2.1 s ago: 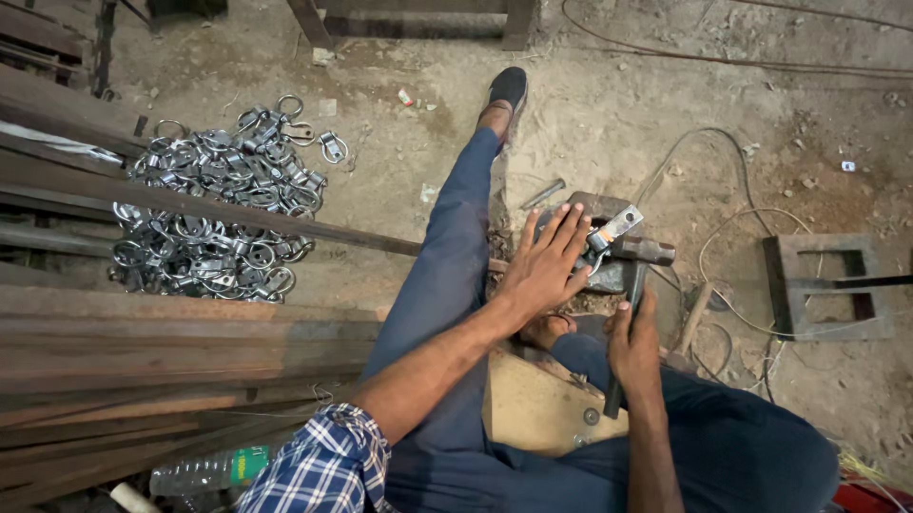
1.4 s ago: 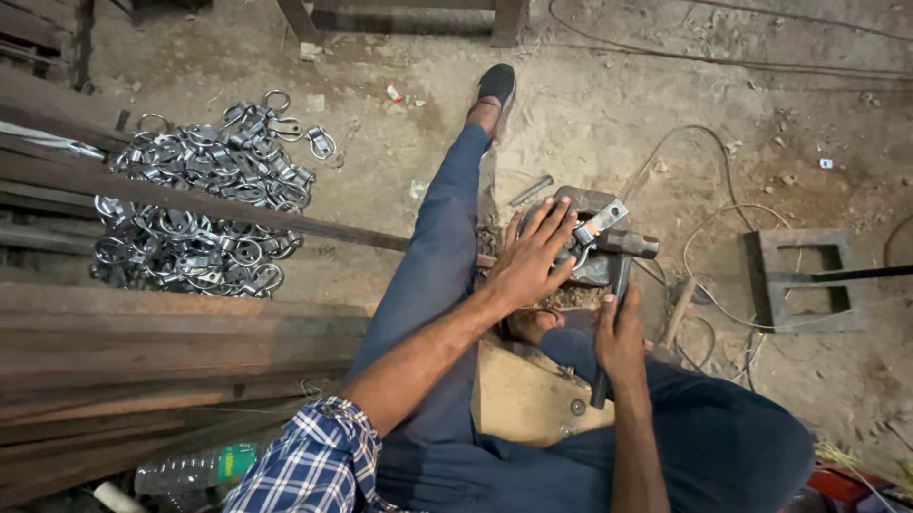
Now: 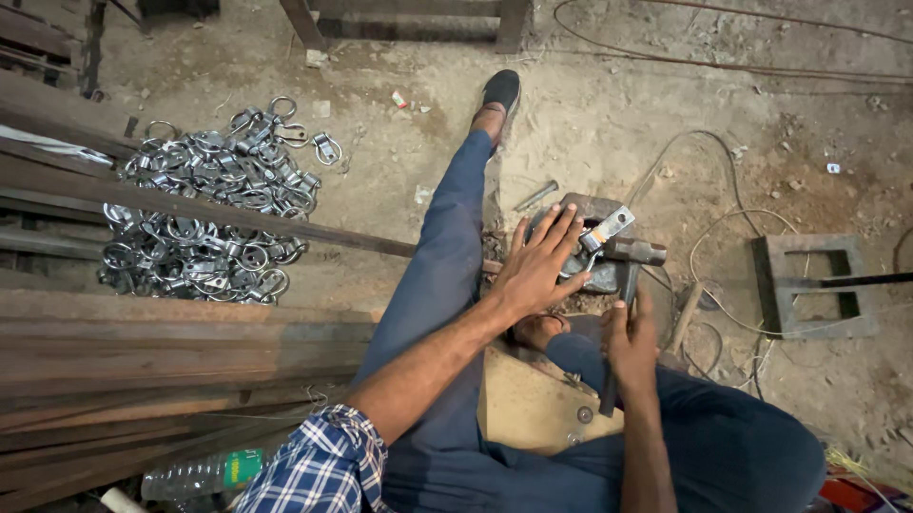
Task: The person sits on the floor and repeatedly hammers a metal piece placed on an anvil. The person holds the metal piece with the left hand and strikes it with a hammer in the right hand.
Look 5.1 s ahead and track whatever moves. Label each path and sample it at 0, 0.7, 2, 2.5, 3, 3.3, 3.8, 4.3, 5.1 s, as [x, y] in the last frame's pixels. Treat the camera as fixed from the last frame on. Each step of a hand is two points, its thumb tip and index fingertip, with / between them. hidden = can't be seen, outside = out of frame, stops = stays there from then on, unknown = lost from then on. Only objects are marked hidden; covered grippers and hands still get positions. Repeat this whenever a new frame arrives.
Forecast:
dark-handled hammer: [629, 278] [625, 284] [618, 272] [630, 268] [688, 200] [635, 254] [636, 292] [715, 233] [631, 327]
shiny metal bracket with ring: [596, 237] [596, 236] [587, 230] [590, 229] [588, 228] [585, 231] [572, 226] [582, 223] [583, 216]
left hand: [585, 276]/[577, 217] [579, 279]/[572, 213] [574, 245]/[567, 207] [575, 270]/[570, 216] [575, 273]/[565, 214] [575, 271]/[563, 214] [548, 236]/[549, 202] [563, 261]/[558, 207] [573, 263]/[560, 204]
right hand: [617, 303]/[627, 282] [596, 322]/[595, 269] [596, 320]/[589, 266] [619, 298]/[640, 266] [663, 245]/[684, 206] [629, 288]/[645, 244] [627, 322]/[648, 290] [695, 281]/[728, 240] [617, 339]/[619, 337]

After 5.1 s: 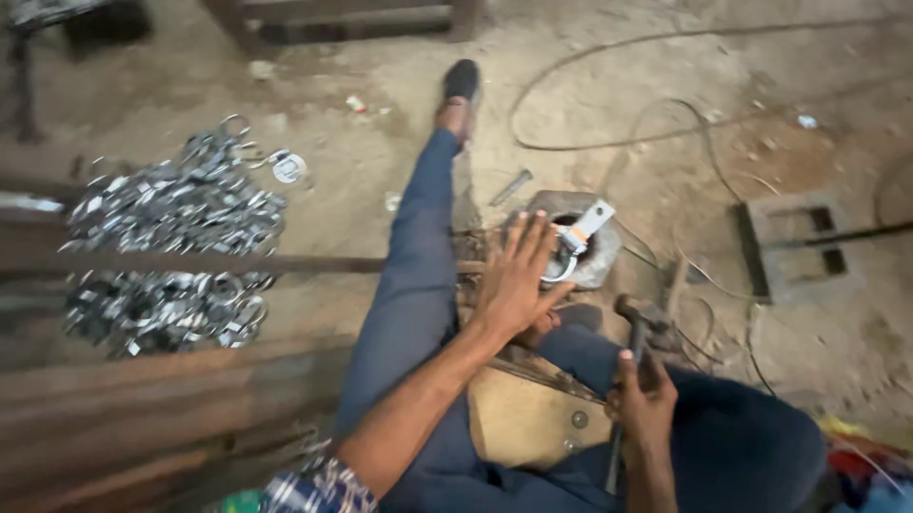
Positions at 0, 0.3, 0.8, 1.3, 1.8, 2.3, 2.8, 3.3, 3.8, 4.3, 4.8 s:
dark-handled hammer: [638, 341] [685, 325] [773, 271] [762, 302] [694, 344] [664, 351] [669, 237] [613, 257] [610, 271] [595, 262] [609, 268]
shiny metal bracket with ring: [576, 235] [578, 245] [581, 246] [582, 244] [578, 246] [576, 245] [572, 246] [570, 250] stops
right hand: [625, 355]/[626, 351] [676, 336]/[668, 343] [751, 280]/[789, 273] [729, 313]/[753, 303] [665, 352]/[685, 339] [650, 380]/[671, 350] [649, 301]/[679, 246] [605, 302]/[619, 253] [602, 304]/[616, 263] [588, 299]/[599, 258] [599, 299]/[620, 257]

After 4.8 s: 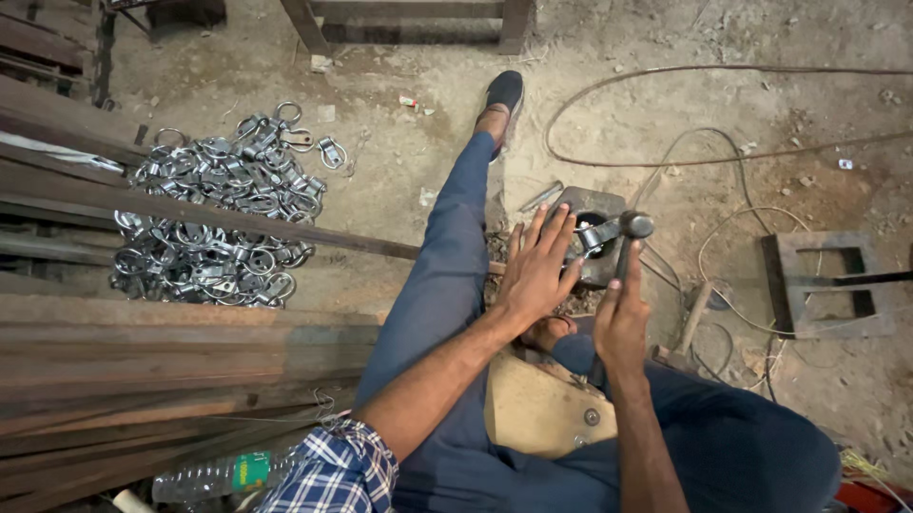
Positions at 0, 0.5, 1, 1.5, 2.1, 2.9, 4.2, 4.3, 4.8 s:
dark-handled hammer: [626, 252] [626, 252] [625, 251] [627, 252] [627, 254] [748, 240] [629, 277] stops
shiny metal bracket with ring: [593, 238] [594, 236] [593, 237] [595, 237] [594, 237] [587, 231] [585, 238] [581, 228] [579, 227]
left hand: [579, 262]/[570, 217] [579, 262]/[570, 217] [579, 262]/[570, 216] [578, 262]/[570, 216] [577, 262]/[569, 217] [570, 263]/[559, 214] [571, 258]/[567, 222] [556, 243]/[560, 215] [570, 260]/[558, 207]
right hand: [613, 281]/[638, 242] [614, 281]/[639, 242] [614, 282]/[638, 242] [615, 281]/[640, 242] [614, 280]/[641, 242] [711, 290]/[761, 248] [621, 314]/[639, 273] stops

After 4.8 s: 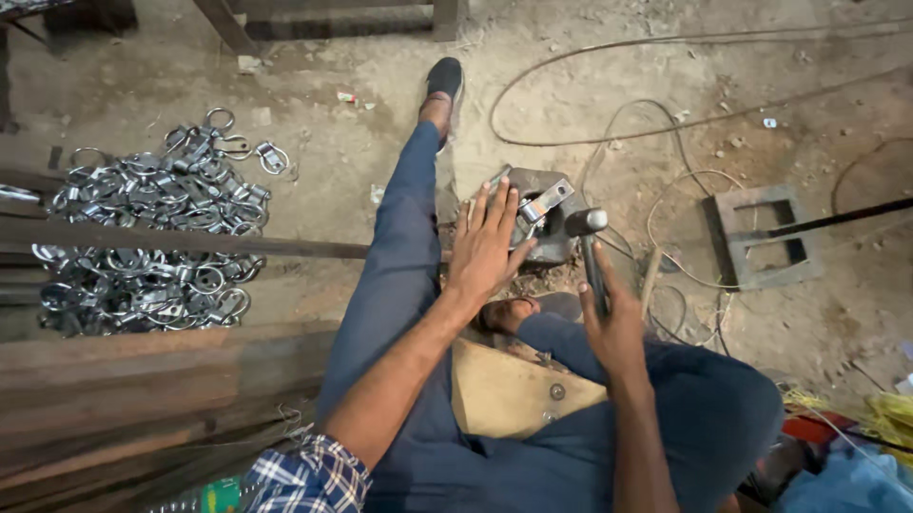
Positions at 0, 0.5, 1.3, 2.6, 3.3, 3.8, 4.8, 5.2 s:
dark-handled hammer: [589, 251] [731, 177] [580, 250] [579, 252] [575, 250] [577, 250] [601, 216] [573, 245]
right hand: [582, 285]/[600, 244] [669, 223]/[728, 193] [571, 292]/[590, 245] [569, 292]/[589, 243] [568, 290]/[585, 243] [570, 287]/[587, 242] [596, 254]/[614, 210] [569, 289]/[584, 244]

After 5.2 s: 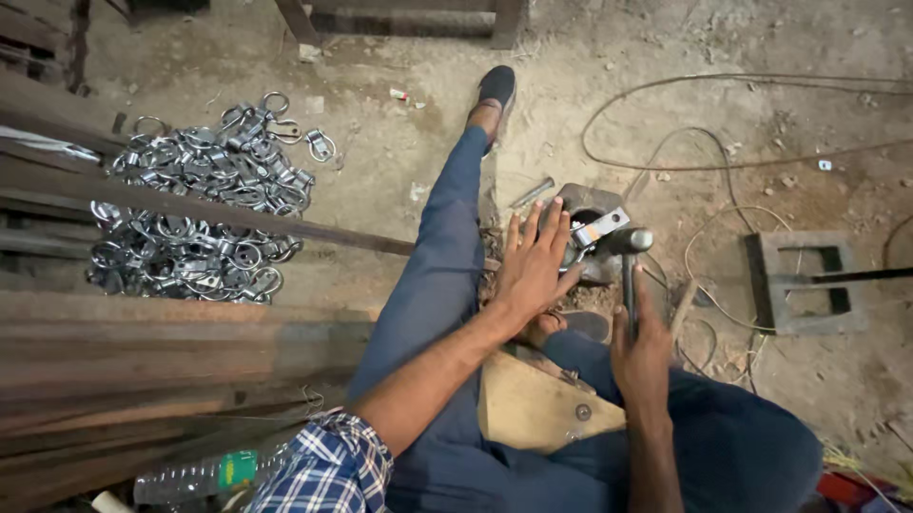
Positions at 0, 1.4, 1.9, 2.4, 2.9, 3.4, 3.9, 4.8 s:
dark-handled hammer: [628, 268] [632, 264] [629, 265] [652, 258] [641, 254] [625, 262] [623, 259] [630, 263]
shiny metal bracket with ring: [589, 234] [587, 220] [587, 226] [599, 227] [612, 217] [601, 235] [596, 226] [600, 227]
left hand: [580, 267]/[563, 212] [567, 228]/[563, 214] [578, 259]/[570, 210] [589, 259]/[579, 208] [600, 256]/[587, 205] [597, 255]/[583, 205] [594, 266]/[576, 211] [597, 267]/[581, 214]
right hand: [619, 311]/[640, 268] [622, 303]/[644, 263] [620, 304]/[642, 264] [647, 297]/[670, 261] [631, 301]/[655, 256] [606, 314]/[636, 259] [615, 297]/[632, 255] [621, 299]/[640, 261]

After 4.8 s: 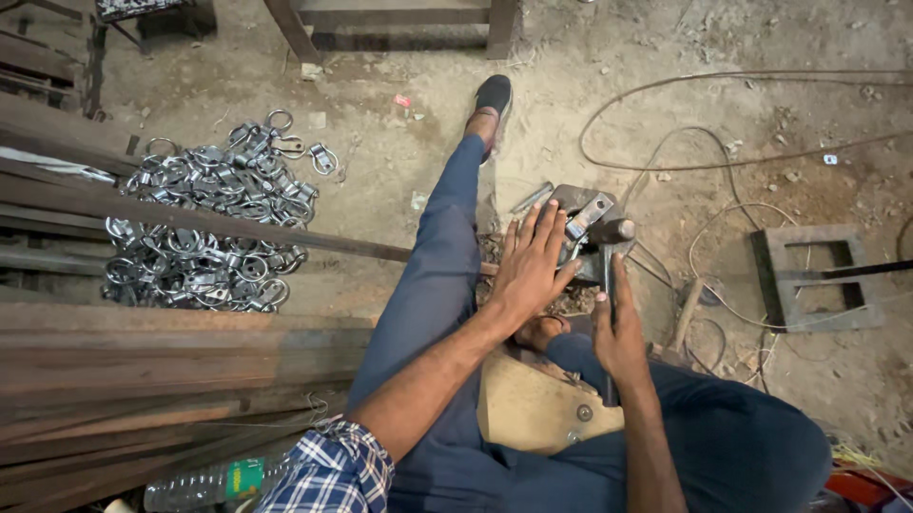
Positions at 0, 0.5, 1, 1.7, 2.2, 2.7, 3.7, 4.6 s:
dark-handled hammer: [609, 258] [605, 258] [625, 257] [624, 237] [676, 215] [617, 232] [613, 239] [624, 255]
right hand: [601, 294]/[620, 256] [599, 298]/[618, 260] [619, 298]/[639, 260] [618, 274]/[635, 229] [656, 266]/[688, 220] [615, 269]/[629, 225] [607, 286]/[622, 236] [609, 288]/[635, 251]

